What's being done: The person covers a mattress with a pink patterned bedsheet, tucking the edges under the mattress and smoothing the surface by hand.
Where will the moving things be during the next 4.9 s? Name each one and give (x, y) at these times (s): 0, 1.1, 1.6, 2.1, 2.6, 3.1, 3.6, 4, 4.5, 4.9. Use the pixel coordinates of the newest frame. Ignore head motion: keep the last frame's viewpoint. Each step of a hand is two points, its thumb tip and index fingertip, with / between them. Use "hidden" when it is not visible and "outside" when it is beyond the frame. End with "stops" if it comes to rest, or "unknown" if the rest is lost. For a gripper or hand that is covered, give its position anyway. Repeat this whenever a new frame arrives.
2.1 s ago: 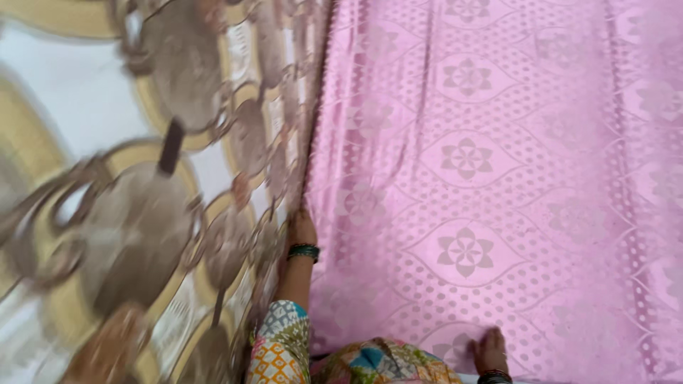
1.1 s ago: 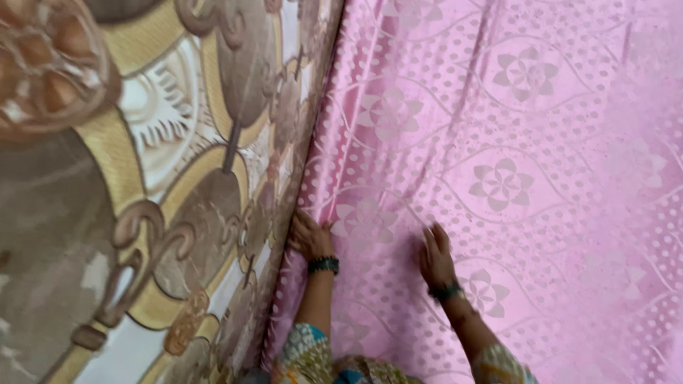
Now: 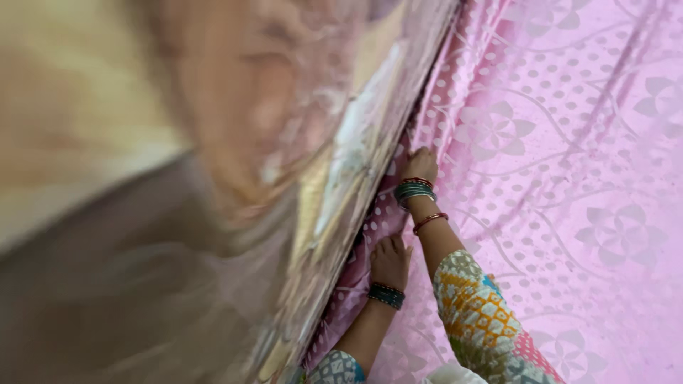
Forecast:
pink patterned bedsheet: (544, 192) (536, 203) (542, 203) (537, 209) (524, 203) (531, 218) (530, 221) (532, 206) (536, 211) (537, 211)
left hand: (409, 245)/(393, 240) (370, 243)/(367, 234) (373, 247)/(366, 243) (370, 252)/(367, 255) (373, 263)/(360, 246) (378, 248)/(362, 232) (398, 234)/(380, 207) (415, 227)/(381, 206) (404, 231)/(390, 209) (409, 229)/(375, 212)
right hand: (409, 151)/(416, 155) (392, 185)/(386, 177) (403, 183)/(396, 173) (395, 184)/(386, 179) (386, 182)/(383, 182) (377, 211)/(379, 199) (387, 201)/(385, 181) (393, 166)/(400, 148) (398, 196)/(388, 178) (388, 201)/(389, 192)

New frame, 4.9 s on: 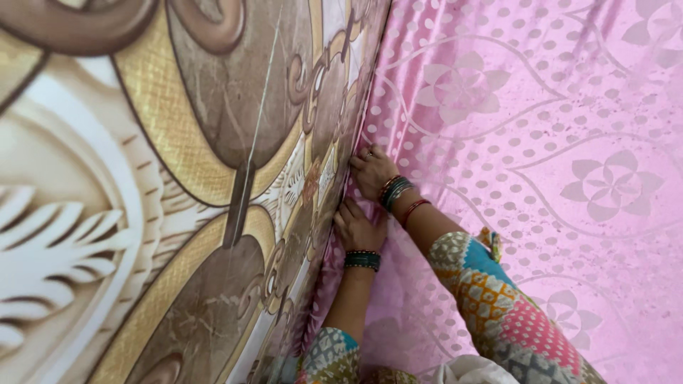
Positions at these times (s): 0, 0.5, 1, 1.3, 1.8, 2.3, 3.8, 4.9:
pink patterned bedsheet: (518, 176) (521, 182) (513, 170) (514, 175) (513, 178) (508, 193) (545, 154) (560, 156)
left hand: (384, 210)/(346, 197) (378, 217)/(351, 200) (377, 214)/(341, 196) (378, 227)/(345, 208) (377, 225)/(339, 206) (353, 277)/(332, 254) (419, 105)/(393, 84) (425, 65)/(423, 49)
right hand: (359, 183)/(359, 172) (356, 204)/(352, 192) (376, 149)/(362, 131) (369, 158)/(367, 138) (357, 167)/(362, 143) (347, 202)/(344, 182) (438, 125)/(455, 95) (442, 127)/(459, 98)

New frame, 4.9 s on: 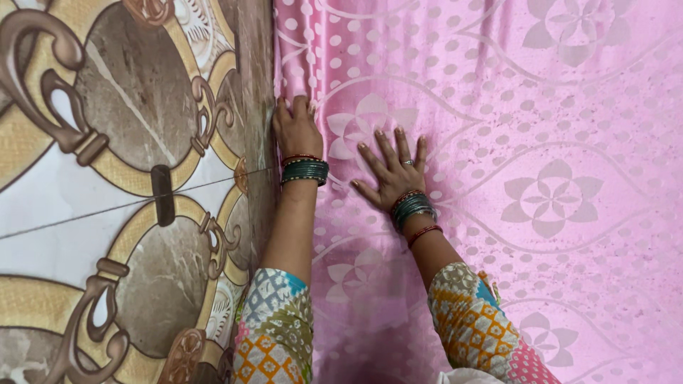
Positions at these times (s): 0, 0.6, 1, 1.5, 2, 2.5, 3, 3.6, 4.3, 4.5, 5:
pink patterned bedsheet: (486, 181) (497, 179) (493, 178) (490, 185) (497, 171) (498, 161) (494, 153) (493, 164) (487, 175) (485, 180) (477, 187)
left hand: (309, 113)/(300, 94) (316, 90)/(282, 81) (313, 83)/(277, 56) (322, 75)/(306, 29) (319, 74)/(286, 40) (324, 117)/(283, 84) (330, 147)/(280, 114) (328, 180)/(280, 152) (331, 235)/(297, 219) (332, 218)/(298, 200) (335, 218)/(303, 196)

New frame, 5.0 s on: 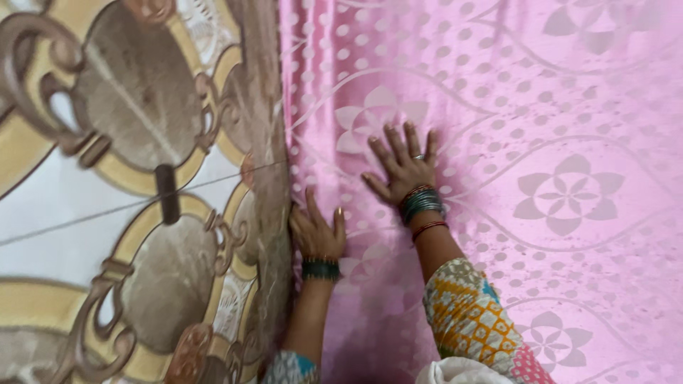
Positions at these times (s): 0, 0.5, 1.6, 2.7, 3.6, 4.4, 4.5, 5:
pink patterned bedsheet: (491, 181) (492, 184) (469, 192) (571, 153) stops
left hand: (343, 211)/(312, 189) (338, 147)/(291, 123) (354, 273)/(325, 250) outside outside outside outside outside
right hand: (364, 172)/(372, 135) (365, 171)/(374, 135) (361, 175)/(369, 136) outside outside outside outside outside

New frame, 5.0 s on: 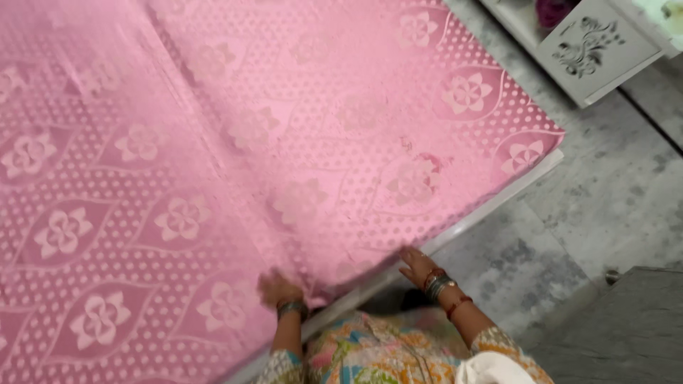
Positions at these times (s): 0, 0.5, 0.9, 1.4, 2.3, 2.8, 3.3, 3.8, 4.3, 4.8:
pink patterned bedsheet: (245, 155) (245, 155) (245, 155) (301, 231) (298, 190) (310, 171) (326, 174) (336, 165) (335, 167) (316, 168)
left hand: (295, 277)/(269, 263) (358, 298)/(332, 284) (335, 333)/(316, 321) (325, 321)/(322, 308) (387, 251)/(362, 227) (399, 238)/(357, 215) (397, 242)/(354, 220) (395, 243)/(352, 221) (394, 246)/(354, 224) (378, 234)/(376, 229)
right hand: (398, 264)/(395, 247) (443, 264)/(434, 252) (405, 283)/(395, 272) (387, 282)/(379, 274) (410, 270)/(406, 257) (457, 229)/(448, 219) (464, 229)/(455, 226) (499, 208)/(491, 204) (459, 169)/(450, 151) (457, 166)/(452, 167)

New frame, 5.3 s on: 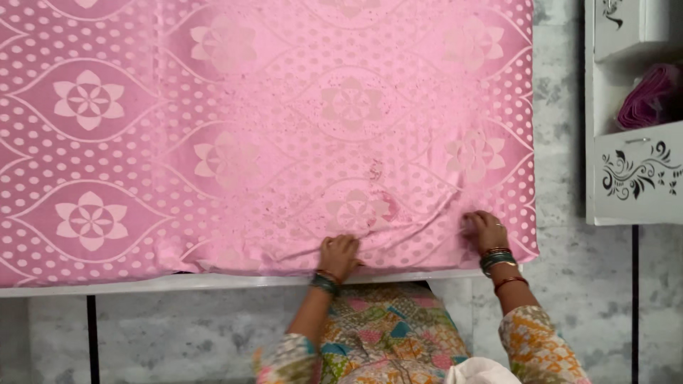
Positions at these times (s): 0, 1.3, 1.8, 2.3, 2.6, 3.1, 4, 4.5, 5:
pink patterned bedsheet: (267, 139) (329, 155) (336, 168) (350, 170) (343, 168) (333, 186) (293, 160) (269, 169) (263, 161)
left hand: (356, 260)/(350, 246) (429, 270)/(434, 257) (428, 269)/(430, 268) (475, 269)/(475, 259) (455, 276)/(457, 272) (339, 260)/(344, 273) (290, 262)/(291, 268) (237, 261)/(236, 267) (231, 266)/(236, 274)
right hand: (474, 224)/(468, 216) (516, 229)/(513, 228) (518, 233)/(515, 233) (528, 230)/(526, 238) (526, 234)/(525, 242) (470, 243)/(474, 224) (363, 234)/(357, 213) (314, 263)/(301, 249) (297, 259)/(284, 239)

